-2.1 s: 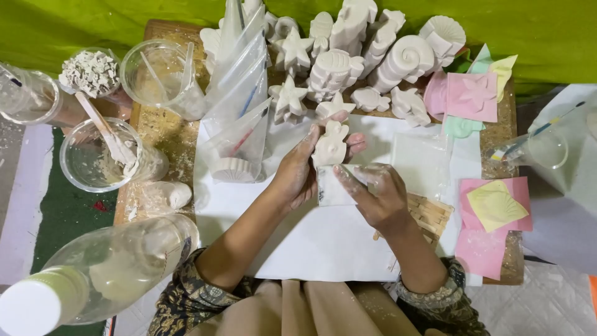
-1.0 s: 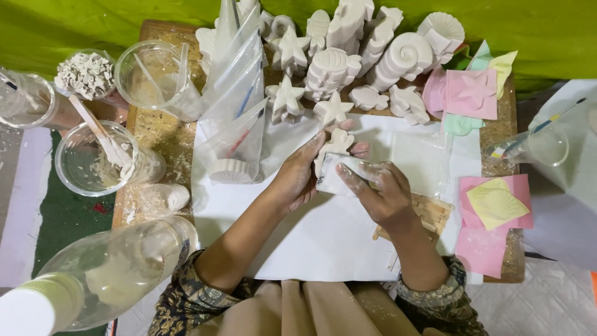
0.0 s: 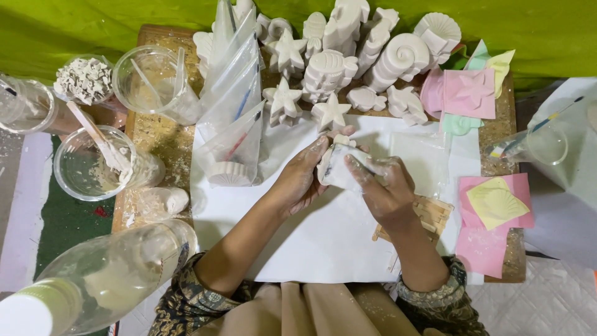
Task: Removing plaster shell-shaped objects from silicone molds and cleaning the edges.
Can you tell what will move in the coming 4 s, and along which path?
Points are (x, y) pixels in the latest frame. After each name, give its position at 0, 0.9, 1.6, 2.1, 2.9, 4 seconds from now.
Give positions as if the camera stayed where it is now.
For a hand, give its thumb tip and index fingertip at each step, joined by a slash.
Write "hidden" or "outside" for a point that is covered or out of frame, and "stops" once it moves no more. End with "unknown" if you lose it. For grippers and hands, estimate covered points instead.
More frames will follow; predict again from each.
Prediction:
small white plaster fish: (329, 157) (335, 148) (327, 151) (337, 164) (340, 158) (341, 155)
dusty folded sandpaper: (347, 167) (335, 177) (328, 192) (371, 154) (370, 153) (383, 141)
left hand: (325, 138)/(345, 129) (327, 132)/(346, 125) (319, 130)/(337, 122) (331, 142)/(349, 132) (359, 175)/(337, 120) (329, 144)/(344, 139)
right hand: (362, 169)/(347, 162) (351, 177)/(333, 170) (339, 185)/(324, 186) (382, 148)/(371, 142) (356, 159)/(351, 153) (375, 152)/(377, 153)

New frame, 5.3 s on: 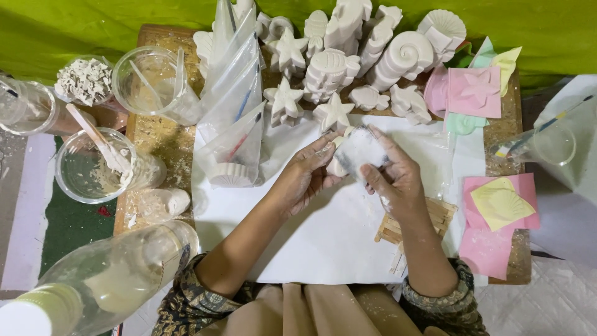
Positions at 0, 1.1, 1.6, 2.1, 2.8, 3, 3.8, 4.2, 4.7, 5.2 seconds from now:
small white plaster fish: (337, 157) (338, 144) (339, 140) (340, 148) (349, 159) (352, 160) (355, 161) (358, 159) (354, 166) (354, 167)
dusty folded sandpaper: (361, 152) (382, 146) (356, 164) (365, 160) (383, 146) (389, 144) (399, 147) (397, 144) (386, 150) (377, 152)
left hand: (331, 145)/(342, 132) (320, 140)/(336, 126) (317, 145)/(333, 132) (321, 143)/(337, 128) (328, 160)/(343, 143) (336, 156)/(351, 139) (345, 161)/(357, 139) (357, 173)/(358, 138) (358, 178)/(359, 144) (360, 179)/(359, 138)
right hand: (368, 169)/(377, 131) (387, 168)/(400, 127) (360, 175)/(367, 144) (371, 173)/(379, 143) (378, 169)/(385, 141) (395, 160)/(407, 132) (413, 156)/(428, 128) (395, 161)/(405, 137) (394, 158)/(402, 135) (386, 154)/(387, 136)

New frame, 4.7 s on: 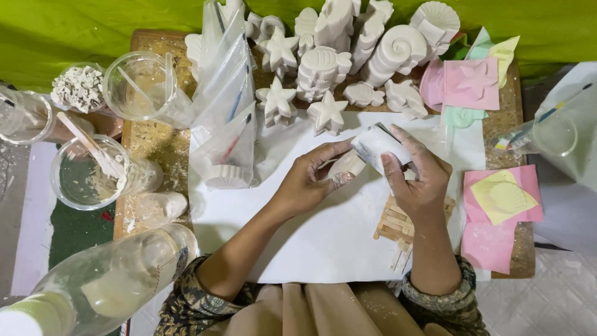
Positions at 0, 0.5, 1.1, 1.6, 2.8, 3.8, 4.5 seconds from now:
small white plaster fish: (348, 164) (348, 165) (356, 163) (356, 175) (348, 163) (362, 91) (358, 87)
dusty folded sandpaper: (380, 147) (370, 150) (391, 135) (369, 145) (365, 194) (372, 126) (368, 121)
left hand: (353, 177)/(353, 142) (354, 178)/(353, 136) (358, 182)/(353, 136) (362, 191)/(359, 143) (326, 142)/(338, 137) (353, 184)/(344, 170) (349, 185)/(344, 169)
right hand: (388, 155)/(395, 132) (379, 152)/(380, 134) (402, 151)/(407, 137) (382, 152)/(384, 139) (346, 173)/(361, 150) (360, 111)/(378, 88) (356, 106)/(375, 80)

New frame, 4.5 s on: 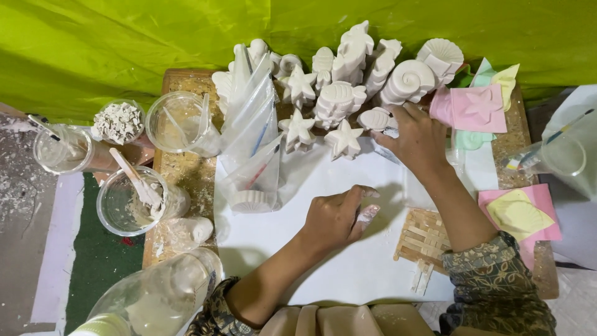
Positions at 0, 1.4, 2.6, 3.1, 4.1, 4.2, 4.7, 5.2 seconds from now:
striped white plaster fish: (340, 94) (340, 94) (347, 150) (353, 152) (362, 175) (362, 176) (363, 178) (367, 179)
dusty folded sandpaper: (385, 147) (371, 140) (372, 176) (436, 157) (401, 186) (402, 190) (401, 191) (411, 174)
left hand: (376, 211)/(369, 195) (375, 210)/(370, 195) (338, 162)/(338, 148) (343, 169)/(339, 152) (354, 186)/(356, 174) (354, 186)/(357, 174) (356, 186)/(359, 174) (359, 186)/(359, 176)
right hand: (373, 134)/(390, 111) (347, 116)/(367, 78) (353, 154)/(364, 144) (439, 153)/(435, 150) (409, 186)/(392, 186) (404, 197)/(391, 194) (408, 199)/(390, 200) (424, 165)/(406, 172)

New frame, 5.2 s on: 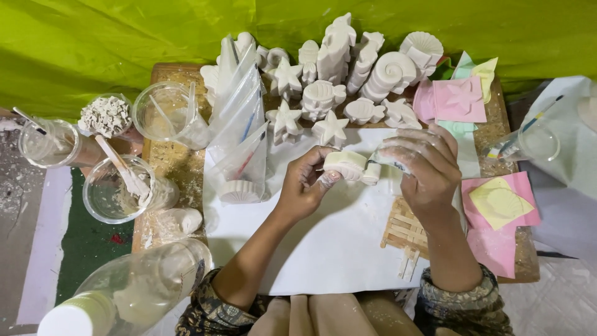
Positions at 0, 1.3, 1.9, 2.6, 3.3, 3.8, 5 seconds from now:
dusty folded sandpaper: (387, 157) (393, 155) (382, 158) (380, 162) (406, 165) (400, 162) (406, 164)
left hand: (339, 171)/(340, 162) (343, 173)/(343, 163) (347, 173)/(348, 163) (354, 180)/(356, 169) (347, 174)/(351, 164) (347, 168)/(351, 159) (343, 164)/(347, 155)
right hand: (399, 147)/(383, 155) (402, 152)/(386, 152) (396, 160)/(376, 159) (395, 160)/(373, 164) (409, 160)/(393, 161) (407, 158)/(388, 164) (424, 157)/(397, 158)

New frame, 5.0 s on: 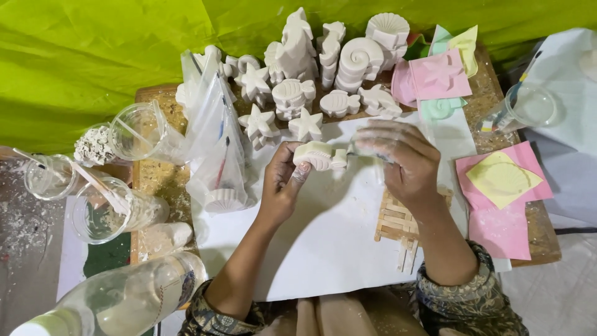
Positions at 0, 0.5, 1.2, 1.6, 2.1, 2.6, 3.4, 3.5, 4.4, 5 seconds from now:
dusty folded sandpaper: (366, 149) (355, 143) (346, 153) (348, 148) (359, 139) (364, 139) (366, 143) (353, 153) (361, 146) (341, 160)
right hand: (382, 140)/(356, 145) (378, 138)/(351, 138) (357, 153)/(342, 150) (362, 144)/(347, 145) (375, 143)/(364, 141) (379, 145)/(367, 142) (374, 147)/(361, 132) (362, 150)/(345, 143) (371, 148)/(358, 143) (351, 157)/(337, 156)

